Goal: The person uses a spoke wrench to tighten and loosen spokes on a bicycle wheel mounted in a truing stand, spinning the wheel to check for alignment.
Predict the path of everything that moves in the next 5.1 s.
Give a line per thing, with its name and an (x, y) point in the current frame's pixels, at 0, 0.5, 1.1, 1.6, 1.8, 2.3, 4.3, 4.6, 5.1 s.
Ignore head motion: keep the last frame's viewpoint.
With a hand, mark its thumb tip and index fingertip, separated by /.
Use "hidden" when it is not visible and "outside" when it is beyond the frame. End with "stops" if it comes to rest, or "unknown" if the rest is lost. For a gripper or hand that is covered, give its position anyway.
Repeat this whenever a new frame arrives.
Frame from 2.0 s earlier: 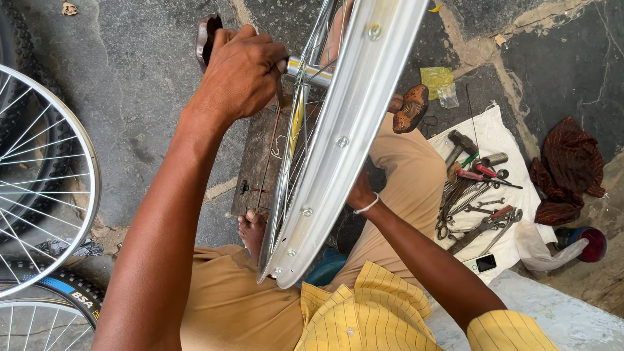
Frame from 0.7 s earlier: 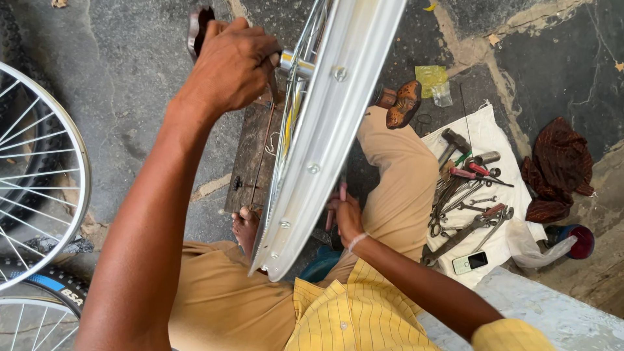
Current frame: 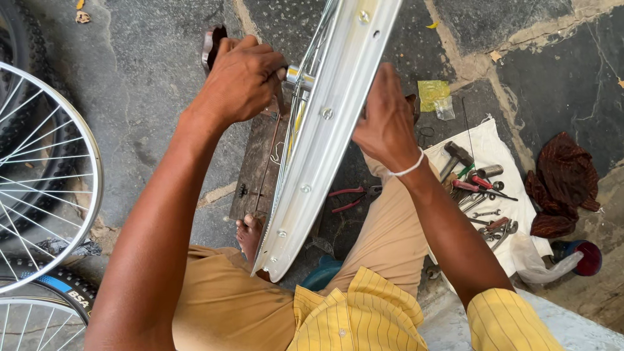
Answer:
silver spoked bicycle wheel: (322, 107) (323, 110) (325, 109) (329, 111) (319, 120) (293, 116) (327, 103) (326, 105) (316, 101)
left hand: (280, 71)/(277, 74) (283, 69)/(277, 75) (283, 68)/(276, 77) (280, 68)/(276, 75) (279, 73)/(278, 73) (289, 74)/(283, 54) (281, 71)/(278, 73) stops
right hand: (333, 109)/(355, 88) (338, 107)/(353, 85) (343, 107)/(353, 105) (345, 103)/(353, 93) (345, 127)/(357, 115) (294, 219)/(301, 203) (382, 1)/outside outside/(387, 7) outside/(372, 13)

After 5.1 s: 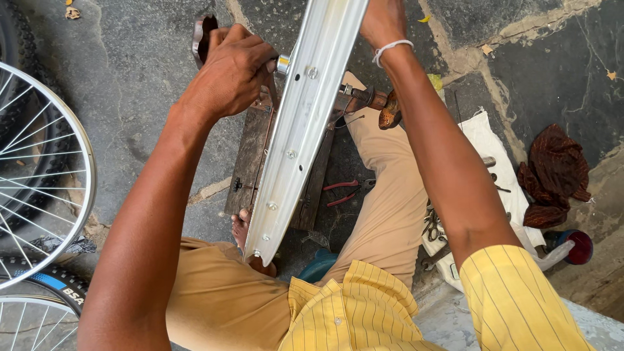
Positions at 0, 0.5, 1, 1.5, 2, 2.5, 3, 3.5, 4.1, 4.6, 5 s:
silver spoked bicycle wheel: (307, 98) (286, 99) (286, 111) (303, 106) (298, 109) (303, 105) (304, 108) (299, 109) (312, 111) (311, 112) (296, 108)
flat multi-hole spanner: hidden (446, 24) (347, 151) (350, 156) (360, 155) (351, 146) (342, 138) (335, 131) (332, 163) (330, 180) (329, 190)
left hand: (273, 65)/(270, 67) (212, 128)/(222, 107) (256, 272)/(228, 246) (262, 256)/(234, 236) (259, 261)/(233, 238) (260, 266)/(233, 238) (261, 256)/(236, 226) (267, 259)/(228, 234) (257, 266)/(244, 250) (258, 263)/(236, 236) (291, 268)/(221, 235)
right hand: outside/(361, 11) (430, 47)/(431, 42) (344, 171)/(350, 157) (346, 173)/(343, 168) (351, 163)/(340, 153) (402, 82)/(403, 71) (407, 82)/(407, 71) (349, 144)/(322, 145) (316, 147)/(312, 142) (314, 142)/(314, 142) (320, 200)/(326, 201)

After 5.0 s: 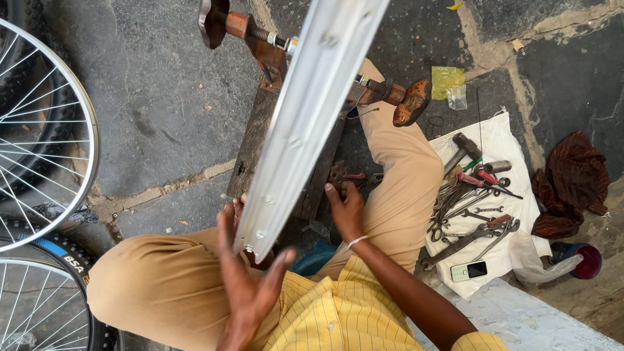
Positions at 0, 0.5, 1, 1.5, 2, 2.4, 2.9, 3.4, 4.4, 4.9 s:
silver spoked bicycle wheel: (314, 88) (292, 86) (292, 86) (292, 86) (277, 105) (270, 100) (263, 95) (266, 104) (292, 114) (285, 108)
flat multi-hole spanner: (338, 175) (330, 160) (324, 147) (322, 142) stops
round metal spoke wrench: (312, 161) (312, 161) (312, 161) (308, 163) (304, 164) (297, 160) (296, 161) (300, 162) stops
left hand: (292, 249)/(225, 209) (214, 193)/(230, 143) (170, 202)/(188, 198) (192, 187)/(203, 189) (199, 180)/(213, 183) (214, 202)/(221, 202) (209, 170)/(217, 170) (262, 209)/(249, 204) (258, 218)/(237, 205) (253, 234)/(232, 219)
right hand: (328, 186)/(333, 188) (321, 149)/(327, 141) (305, 167)/(309, 159) (313, 160)/(318, 163) (293, 159)/(302, 155) (286, 154)/(299, 157) stops

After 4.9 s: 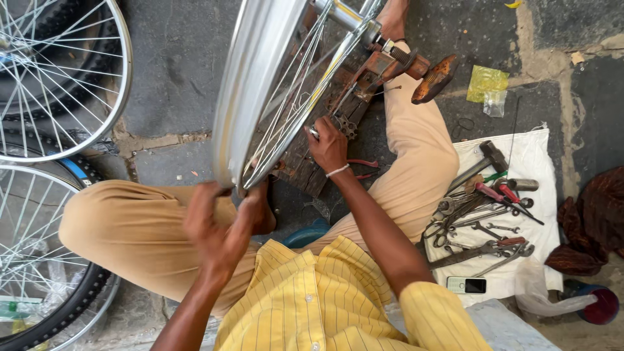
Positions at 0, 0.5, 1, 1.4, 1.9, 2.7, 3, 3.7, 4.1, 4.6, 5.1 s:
silver spoked bicycle wheel: (293, 59) (325, 21) (377, 30) (371, 29) (372, 24) (366, 18) (374, 25) (369, 19) (378, 31) (370, 33) (361, 43)
round metal spoke wrench: (313, 133) (284, 152) (289, 145) (295, 150) (301, 156) hidden hidden (313, 149) (319, 153) (315, 153) (311, 153)
left hand: (250, 195)/(233, 176) (263, 188)/(247, 155) (279, 194)/(234, 129) (289, 188)/(255, 131) (302, 173)/(272, 118) (301, 176)/(260, 114) (306, 200)/(277, 125) (311, 180)/(262, 109) (315, 187)/(289, 115) (312, 184)/(271, 122) (311, 196)/(228, 94)
right hand: (306, 127)/(318, 134) (277, 171)/(293, 145) (280, 166)/(277, 127) (281, 147)/(283, 116) (307, 147)/(294, 111) (275, 147)/(295, 88) (301, 185)/(318, 139) (321, 157)/(297, 85) (289, 172)/(324, 127) (305, 159)/(292, 96) (288, 172)/(298, 131)

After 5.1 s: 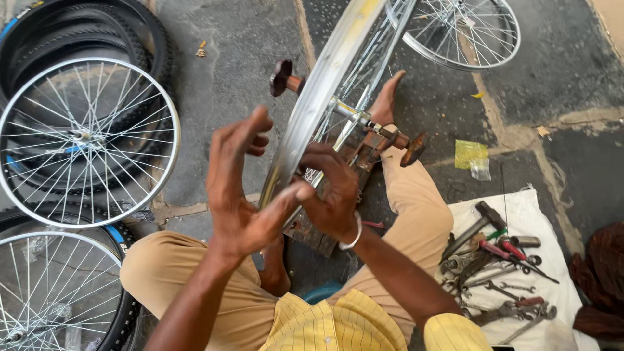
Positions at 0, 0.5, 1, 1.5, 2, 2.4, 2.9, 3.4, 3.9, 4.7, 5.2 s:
silver spoked bicycle wheel: (336, 102) (339, 98) (336, 99) (340, 98) (344, 97) (346, 99) (340, 90) (318, 125) (325, 131) stops
round metal spoke wrench: (310, 175) (312, 170) (315, 164) (318, 162) (321, 161) (324, 160) (350, 95) (344, 216) (327, 221) (277, 235) (285, 240)
left hand: (307, 186)/(262, 120) (301, 179)/(278, 146) (306, 182)/(283, 144) (308, 171)/(287, 136) (311, 170)/(293, 139) (315, 170)/(289, 138) (333, 123)/(300, 64) (252, 139)/(259, 146) (290, 179)/(283, 183) (296, 182)/(287, 178) (295, 181)/(289, 180)
right hand: (293, 183)/(301, 159) (311, 177)/(295, 129) (291, 165)/(311, 141) (296, 157)/(308, 133) (312, 165)/(298, 132) (295, 161)/(321, 129) (367, 105)/(367, 93) (344, 216)/(344, 218) (327, 228)/(326, 227) (260, 233)/(280, 236) (275, 237)/(290, 242)

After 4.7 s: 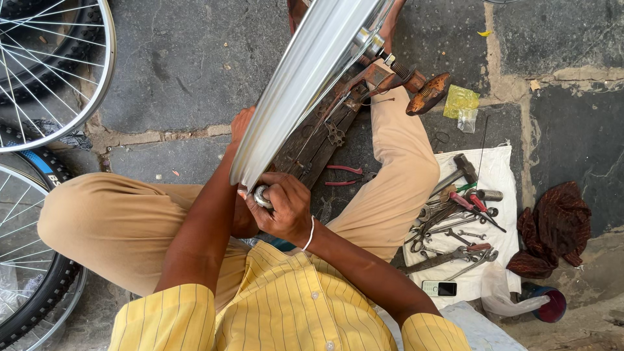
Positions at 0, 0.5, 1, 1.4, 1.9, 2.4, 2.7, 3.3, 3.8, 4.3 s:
silver spoked bicycle wheel: (317, 63) (317, 63) (339, 51) (361, 44) (392, 23) (381, 6) (393, 23) (410, 27) (377, 24) (368, 43)
round metal spoke wrench: (262, 197) (269, 198) (288, 160) hidden hidden hidden hidden hidden hidden (313, 120)
left hand: (271, 120)/(261, 113) (270, 118)/(263, 116) (251, 124)/(247, 128) (286, 198)/(249, 139) (326, 176)/(319, 108) (322, 164)/(285, 107) (333, 171)/(306, 102) (316, 211)/(307, 134) (315, 198)/(274, 105) (301, 164)/(282, 115)
right hand: (241, 193)/(267, 198) (257, 195)/(274, 201) (289, 174)/(294, 151) (289, 183)/(271, 133) (320, 173)/(339, 144) (308, 117)/(298, 65) (308, 148)/(335, 110) (326, 183)/(309, 139) (329, 139)/(333, 124) (318, 154)/(300, 98)

